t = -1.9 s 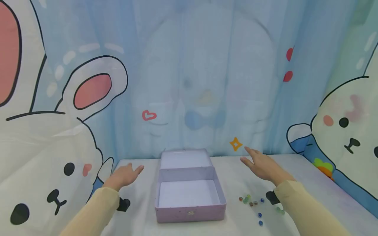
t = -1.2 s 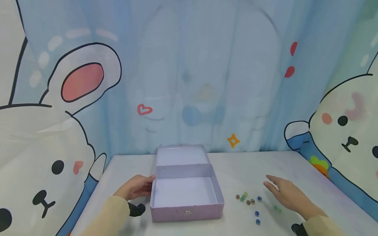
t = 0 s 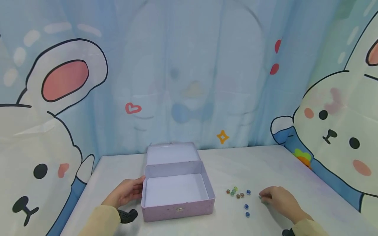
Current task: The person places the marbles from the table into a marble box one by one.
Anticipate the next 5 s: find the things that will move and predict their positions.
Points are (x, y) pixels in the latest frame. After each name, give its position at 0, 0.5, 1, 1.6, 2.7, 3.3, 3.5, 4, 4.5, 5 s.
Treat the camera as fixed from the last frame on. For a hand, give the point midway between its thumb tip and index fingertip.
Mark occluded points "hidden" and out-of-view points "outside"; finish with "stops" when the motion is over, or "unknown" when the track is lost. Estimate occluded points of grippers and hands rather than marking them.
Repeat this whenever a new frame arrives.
green glass marble: (261, 198) (262, 181) (215, 162) hidden hidden (148, 197) stops
right hand: (269, 197) (270, 178) (227, 158) (184, 181) (167, 183) (174, 167) (200, 155) (268, 176) (275, 198) (271, 192)

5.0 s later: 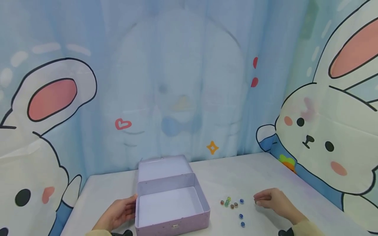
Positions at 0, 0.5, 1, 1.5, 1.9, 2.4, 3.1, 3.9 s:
green glass marble: (256, 202) (200, 181) (156, 196) (151, 206) (150, 216) (150, 216) hidden hidden
blue glass marble: (242, 201) (242, 201) (242, 201) (242, 201) (242, 201) (242, 201) (242, 201) (235, 189)
right hand: (262, 198) (210, 178) (167, 192) (163, 201) (164, 199) (187, 177) (247, 191) (243, 183)

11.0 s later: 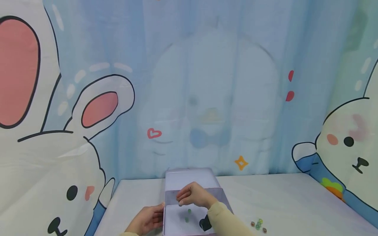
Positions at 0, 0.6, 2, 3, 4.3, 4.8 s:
brown glass marble: (180, 204) (171, 209) hidden hidden hidden (185, 221)
yellow-green glass marble: (260, 221) (260, 221) (260, 221) (260, 221) (261, 213) (246, 197)
right hand: (189, 198) (180, 203) (203, 182) (266, 207) (271, 207) (255, 193)

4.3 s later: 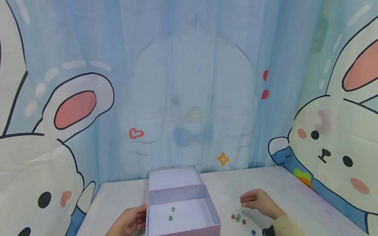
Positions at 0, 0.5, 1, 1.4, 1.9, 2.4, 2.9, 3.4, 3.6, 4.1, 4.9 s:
yellow-green glass marble: (242, 205) (227, 191) (188, 184) (161, 195) (151, 202) (148, 203) (157, 213) stops
right hand: (250, 199) (236, 187) (200, 180) (177, 191) (168, 201) (167, 206) (167, 204) (186, 187) (206, 181) (242, 192) (246, 209)

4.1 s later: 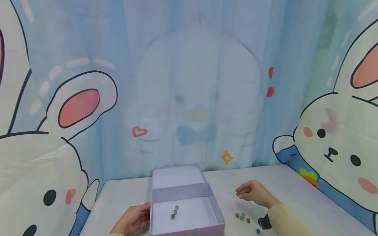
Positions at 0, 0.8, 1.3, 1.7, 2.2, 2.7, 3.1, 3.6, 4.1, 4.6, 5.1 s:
green glass marble: (243, 215) (243, 215) (242, 215) (243, 200) (218, 186) (181, 184) (164, 203) (162, 206) (168, 221) stops
right hand: (246, 191) (250, 208) (251, 208) (251, 194) (227, 182) (192, 181) (176, 201) (176, 205) (176, 203) (217, 177) (253, 201)

